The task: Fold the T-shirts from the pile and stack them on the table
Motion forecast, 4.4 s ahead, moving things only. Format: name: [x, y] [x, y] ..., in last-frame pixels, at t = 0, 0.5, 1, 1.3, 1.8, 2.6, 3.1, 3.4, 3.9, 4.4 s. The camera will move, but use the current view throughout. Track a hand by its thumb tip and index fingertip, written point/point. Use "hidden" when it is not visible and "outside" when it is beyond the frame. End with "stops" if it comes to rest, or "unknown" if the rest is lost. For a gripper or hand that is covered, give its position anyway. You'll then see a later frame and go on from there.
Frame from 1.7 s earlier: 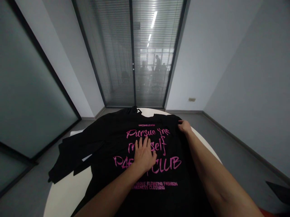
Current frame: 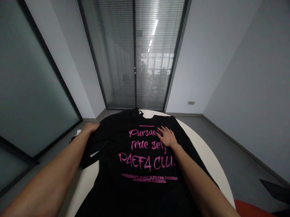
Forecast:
left hand: [101, 121]/[97, 123] [92, 109]/[90, 108] [123, 119]/[123, 116] [133, 128]/[134, 126] [117, 129]/[114, 124] [118, 131]/[116, 125] [117, 130]/[115, 127] [116, 130]/[114, 127] [116, 132]/[117, 126] [119, 133]/[117, 126]
right hand: [157, 133]/[158, 128] [157, 133]/[158, 128] [153, 131]/[153, 126] [142, 120]/[141, 121] [128, 115]/[127, 113] [130, 112]/[130, 107] [126, 117]/[130, 108] [128, 116]/[128, 106] [123, 118]/[118, 111] [136, 131]/[135, 125]

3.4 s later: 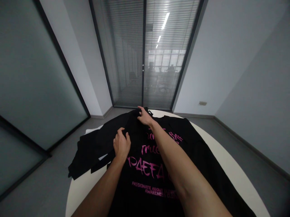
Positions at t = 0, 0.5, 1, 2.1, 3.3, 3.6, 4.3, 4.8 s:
black T-shirt with pink lettering: [156, 171] [156, 170] [157, 171] [156, 168] [159, 172] [159, 172] [160, 174] [160, 177]
left hand: [126, 133]/[123, 129] [126, 135]/[127, 128] [128, 136]/[127, 128] [158, 150]/[154, 139] [169, 158]/[168, 148] [167, 157]/[165, 147] [167, 160]/[165, 147] [173, 168]/[182, 159]
right hand: [139, 117]/[138, 107] [132, 119]/[128, 112] [146, 134]/[145, 127] [197, 140]/[196, 135] [183, 138]/[178, 130] [169, 144]/[168, 139] [169, 152]/[171, 152] [190, 176]/[184, 171]

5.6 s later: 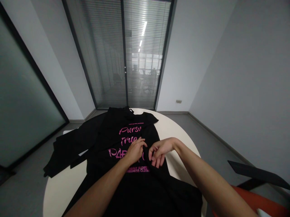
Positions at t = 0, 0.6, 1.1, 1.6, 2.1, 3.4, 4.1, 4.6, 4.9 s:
left hand: [141, 146]/[147, 147] [156, 182]/[161, 174] [162, 200]/[168, 188] [156, 182]/[153, 183] [162, 215]/outside [146, 153]/[148, 144] [146, 156]/[147, 144] [145, 157]/[147, 145] [146, 158]/[147, 146]
right hand: [152, 163]/[151, 160] [150, 143]/[150, 143] [150, 143]/[149, 143] [151, 142]/[150, 142] [150, 137]/[153, 140] [142, 114]/[141, 115] [147, 116]/[147, 111] [148, 115]/[146, 109] [147, 111]/[147, 104]

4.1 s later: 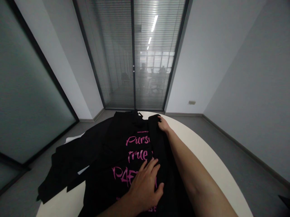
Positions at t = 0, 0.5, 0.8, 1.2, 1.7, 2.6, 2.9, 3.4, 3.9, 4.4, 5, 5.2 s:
left hand: [161, 186]/[161, 166] [159, 187]/[161, 167] [160, 190]/[161, 168] [161, 190]/[161, 169] [161, 189]/[161, 169] [160, 188]/[162, 169] [157, 183]/[161, 167] [158, 181]/[161, 166] [162, 187]/[162, 167] [163, 179]/[161, 161] outside outside
right hand: [158, 123]/[157, 116] [160, 122]/[157, 114] [159, 117]/[158, 109] [156, 119]/[153, 117] [152, 119]/[152, 120] [158, 112]/[157, 106] [156, 126]/[156, 124] [160, 127]/[159, 122] [162, 130]/[164, 132] [162, 127]/[164, 126] [168, 146]/[165, 139] [169, 148]/[165, 141]

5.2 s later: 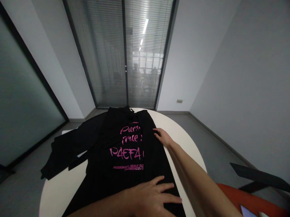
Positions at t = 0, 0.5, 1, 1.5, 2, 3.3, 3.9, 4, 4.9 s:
right hand: [155, 134]/[153, 129] [155, 133]/[153, 129] [151, 132]/[152, 128] [145, 131]/[147, 127] [147, 129]/[148, 126] [127, 165]/[125, 158] [116, 200]/[114, 195] [115, 203]/[109, 194] [135, 127]/[134, 125]

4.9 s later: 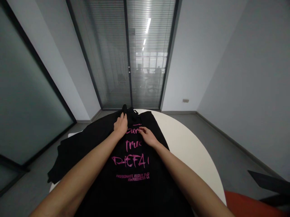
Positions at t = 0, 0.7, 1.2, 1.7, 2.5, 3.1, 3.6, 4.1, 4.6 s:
black T-shirt with pink lettering: [134, 162] [133, 162] [134, 162] [137, 158] [136, 156] [137, 157] [137, 157] stops
left hand: [124, 125]/[128, 114] [119, 121]/[120, 112] [118, 121]/[118, 112] [124, 118]/[126, 110] [133, 126]/[134, 118] [133, 138]/[131, 135] [131, 141]/[131, 137] [131, 152]/[131, 145] [133, 160]/[137, 151]
right hand: [139, 130]/[138, 128] [155, 125]/[153, 122] [154, 121]/[153, 118] [158, 121]/[158, 117] [132, 115]/[134, 112] [137, 115]/[138, 114] [135, 119]/[138, 117] [137, 122]/[137, 122] [137, 127]/[141, 118]

